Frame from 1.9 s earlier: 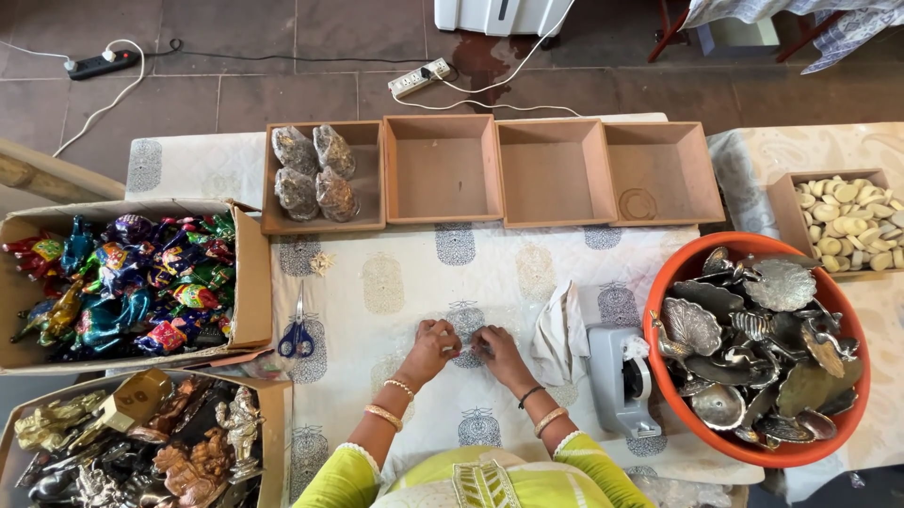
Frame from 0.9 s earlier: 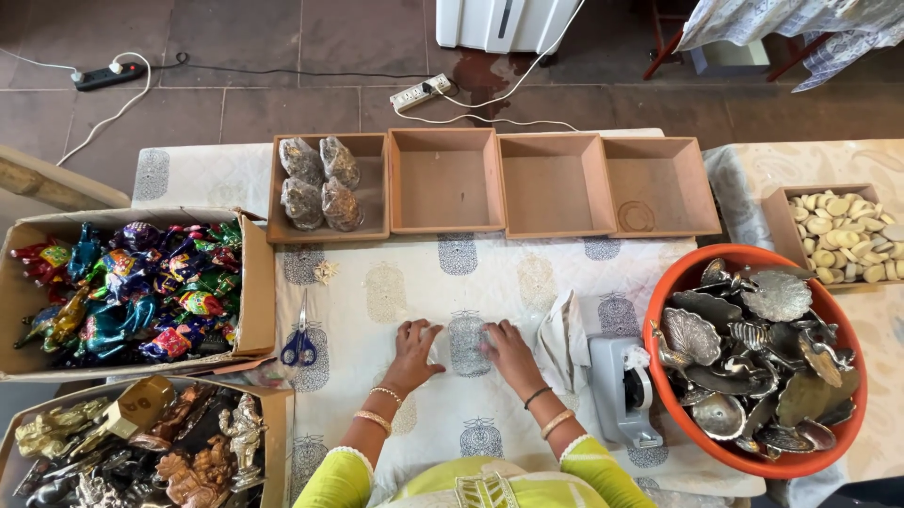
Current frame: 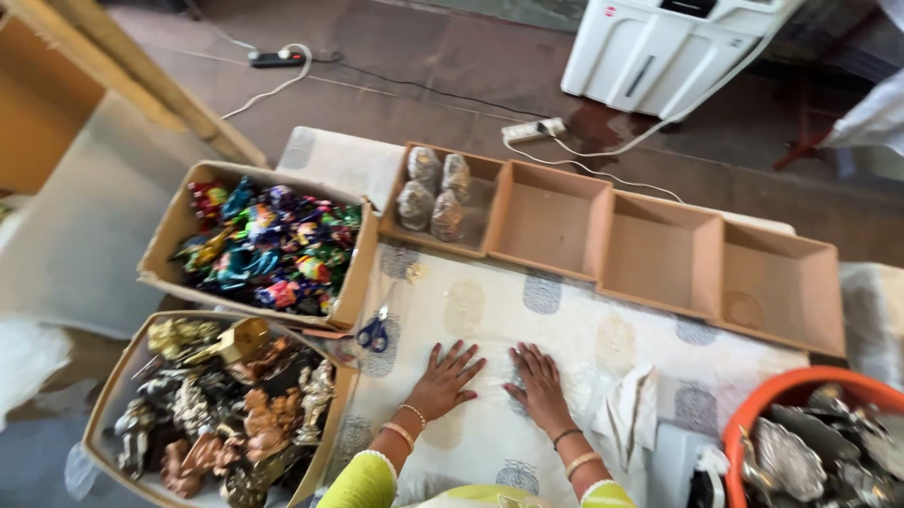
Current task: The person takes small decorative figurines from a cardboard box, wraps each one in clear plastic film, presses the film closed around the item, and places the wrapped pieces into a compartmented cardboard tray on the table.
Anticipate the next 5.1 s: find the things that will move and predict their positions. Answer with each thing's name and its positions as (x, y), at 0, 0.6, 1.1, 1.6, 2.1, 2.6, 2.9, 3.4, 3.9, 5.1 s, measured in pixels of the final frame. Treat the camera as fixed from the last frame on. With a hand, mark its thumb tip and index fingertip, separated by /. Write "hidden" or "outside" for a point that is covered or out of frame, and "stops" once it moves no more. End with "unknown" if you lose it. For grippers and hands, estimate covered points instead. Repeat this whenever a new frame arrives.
teal painted horse figurine: (237, 199) (237, 199) (237, 199) (237, 199) (237, 199) (237, 199) (237, 199) (237, 199) (236, 191) (527, 355)
blue and red painted figurine: (278, 294) (278, 294) (288, 293) (282, 281) (291, 290) (318, 281) (286, 271) (306, 311) stops
left hand: (478, 398)/(484, 358) (362, 311)/(351, 310) (296, 308)/(280, 278) (289, 276)/(280, 278) (281, 282)/(291, 277) (313, 283)/(312, 269) (294, 271)/(278, 255) (306, 294)/(310, 278) (250, 216)/(235, 200) (503, 354)/(508, 348)

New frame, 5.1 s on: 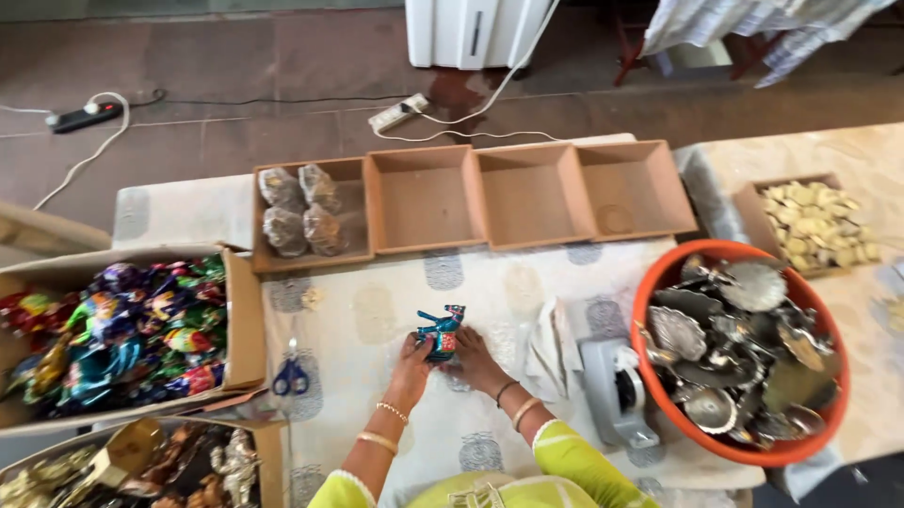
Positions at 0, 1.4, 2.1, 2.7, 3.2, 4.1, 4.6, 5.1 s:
teal painted horse figurine: (439, 334) (449, 328) (433, 350) (440, 340) (447, 330) (451, 345) (474, 331) (455, 347)
white wiping cloth: (551, 350) (438, 358) (445, 351) (457, 352) (443, 352) (555, 348) stops
left hand: (426, 341)/(429, 334) (444, 362)/(438, 344) (444, 366)/(438, 346) (444, 364)/(437, 346) (435, 369)/(432, 339) (449, 365)/(441, 347) (436, 382)/(430, 360) (437, 383)/(418, 347)
right hand: (442, 367)/(444, 335) (451, 363)/(442, 353) (441, 324)/(443, 319) (458, 379)/(448, 355) (454, 383)/(435, 365) (454, 358)/(465, 336) (477, 340)/(478, 329) (463, 357)/(453, 332)

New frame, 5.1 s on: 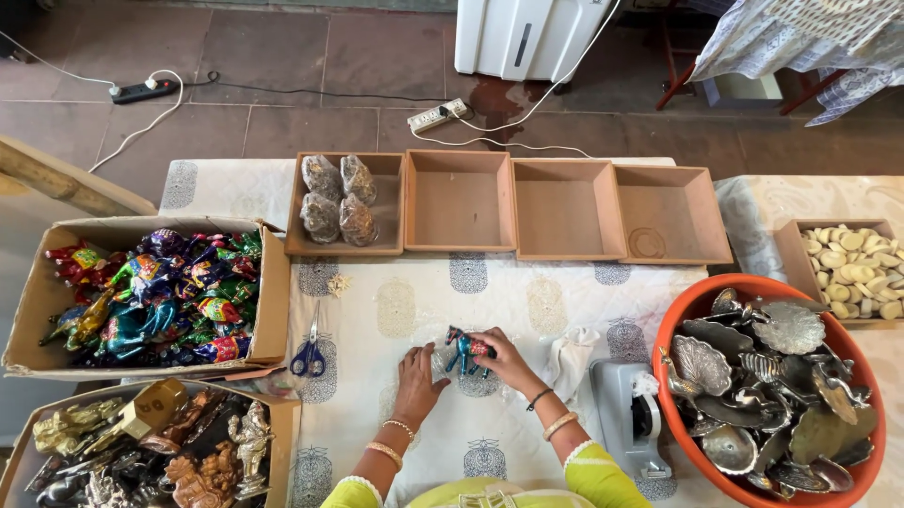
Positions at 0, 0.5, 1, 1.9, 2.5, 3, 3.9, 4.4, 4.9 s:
clear bubble wrap sheet: (463, 363) (460, 364) (465, 363) (471, 363) (484, 359) (476, 362) stops
left hand: (447, 382)/(432, 344) (446, 382)/(430, 342) (428, 345)/(413, 327) (449, 360)/(451, 353) (470, 367)/(472, 341) (462, 367)/(456, 325) (458, 364)/(462, 341) stops
right hand: (475, 360)/(469, 334) (470, 357)/(459, 338) (490, 352)/(492, 339) (479, 358)/(479, 343) (500, 346)/(507, 338) (476, 340)/(480, 327) (487, 332)/(488, 318) (474, 341)/(470, 334) (474, 350)/(465, 343)

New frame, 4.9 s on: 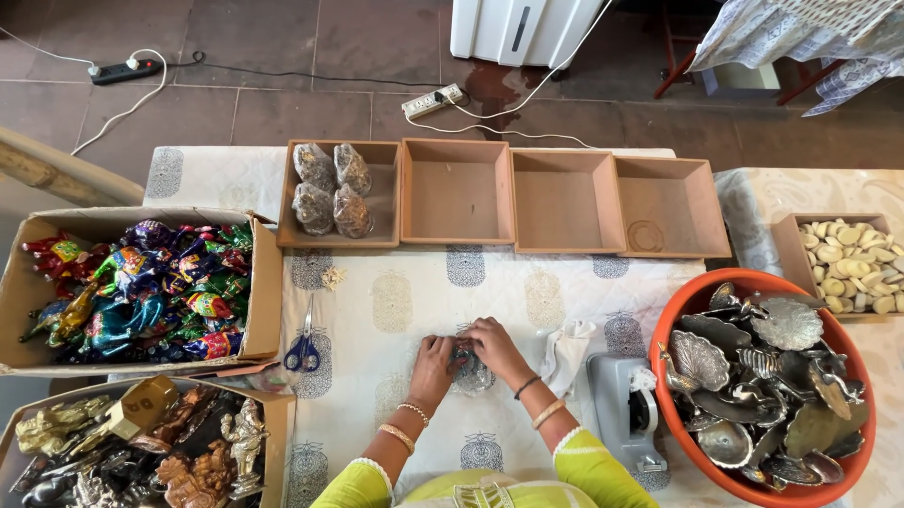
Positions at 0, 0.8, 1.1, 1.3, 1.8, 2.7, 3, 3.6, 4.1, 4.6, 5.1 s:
left hand: (459, 362)/(456, 341) (463, 362)/(462, 346) (465, 365)/(463, 348) (466, 364)/(465, 343) (465, 365)/(467, 340) (413, 325)/(412, 317) (441, 358)/(437, 345) (438, 382)/(424, 326) (435, 383)/(422, 326) (421, 366)/(420, 323) (421, 366)/(420, 322)
right hand: (472, 346)/(462, 339) (479, 355)/(473, 341) (484, 347)/(477, 332) (481, 343)/(475, 335) (485, 346)/(474, 333) (479, 367)/(479, 356) (525, 363)/(528, 345) (482, 359)/(475, 339) (476, 356)/(470, 339) (476, 355)/(471, 344) (484, 358)/(486, 355)

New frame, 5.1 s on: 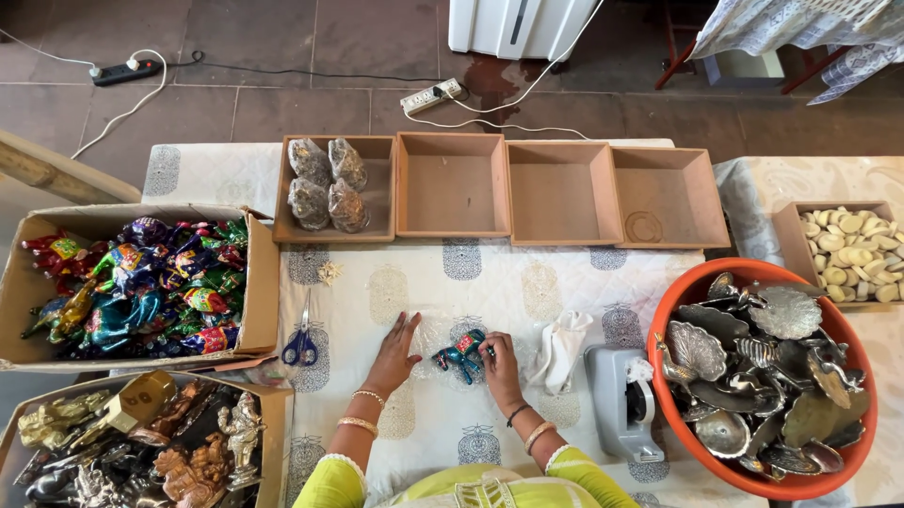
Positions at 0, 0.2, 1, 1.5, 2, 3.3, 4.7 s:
teal painted horse figurine: (462, 354) (462, 355) (468, 352) (473, 351) (476, 348) (475, 353) (487, 339)
clear bubble wrap sheet: (458, 350) (455, 351) (461, 347) (468, 357) (472, 357) (477, 355) (464, 353)
left hand: (419, 358)/(417, 314) (422, 351)/(415, 312) (449, 330)/(449, 328) (473, 369)/(472, 364) (470, 370)/(476, 356) (461, 361)/(472, 350) (451, 373)/(435, 354)
right hand: (482, 349)/(483, 346) (482, 348)/(480, 343) (464, 360)/(485, 334) (480, 363)/(476, 334) (475, 354)/(480, 327) (488, 338)/(485, 329) (494, 351)/(504, 332)

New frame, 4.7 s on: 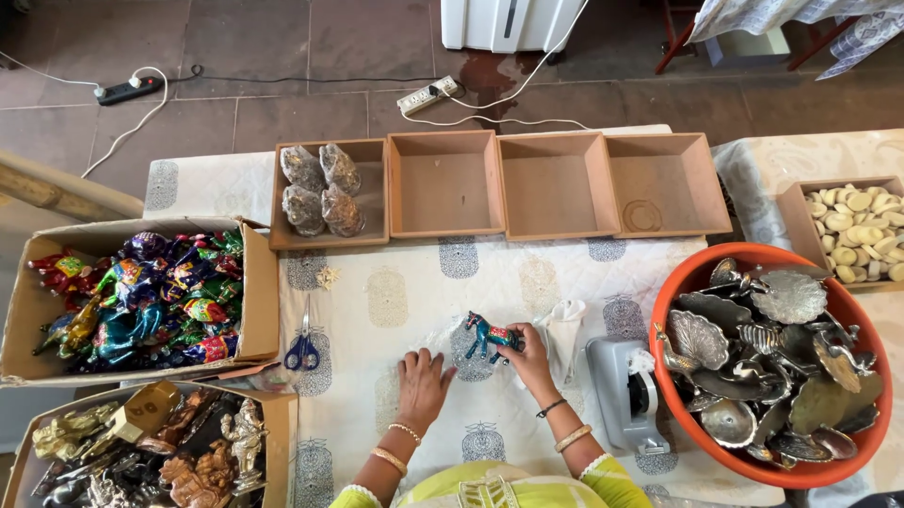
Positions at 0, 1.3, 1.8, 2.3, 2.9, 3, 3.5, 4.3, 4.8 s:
teal painted horse figurine: (492, 337) (473, 354) (479, 352) (473, 347) (480, 356) stops
clear bubble wrap sheet: (468, 353) (464, 357) (479, 350) stops
left hand: (456, 373)/(439, 355) (434, 372)/(428, 335) (466, 366)/(460, 328) (491, 383)/(500, 336) (471, 366)/(471, 325) (462, 364)/(462, 328) (474, 367)/(470, 342) stops
right hand: (499, 349)/(508, 330) (485, 358)/(483, 334) (484, 358)/(485, 334) (490, 351)/(489, 333) (476, 350)/(476, 346) (476, 349)/(475, 345) (478, 350)/(480, 335) (495, 350)/(493, 343) (488, 347)/(491, 351)

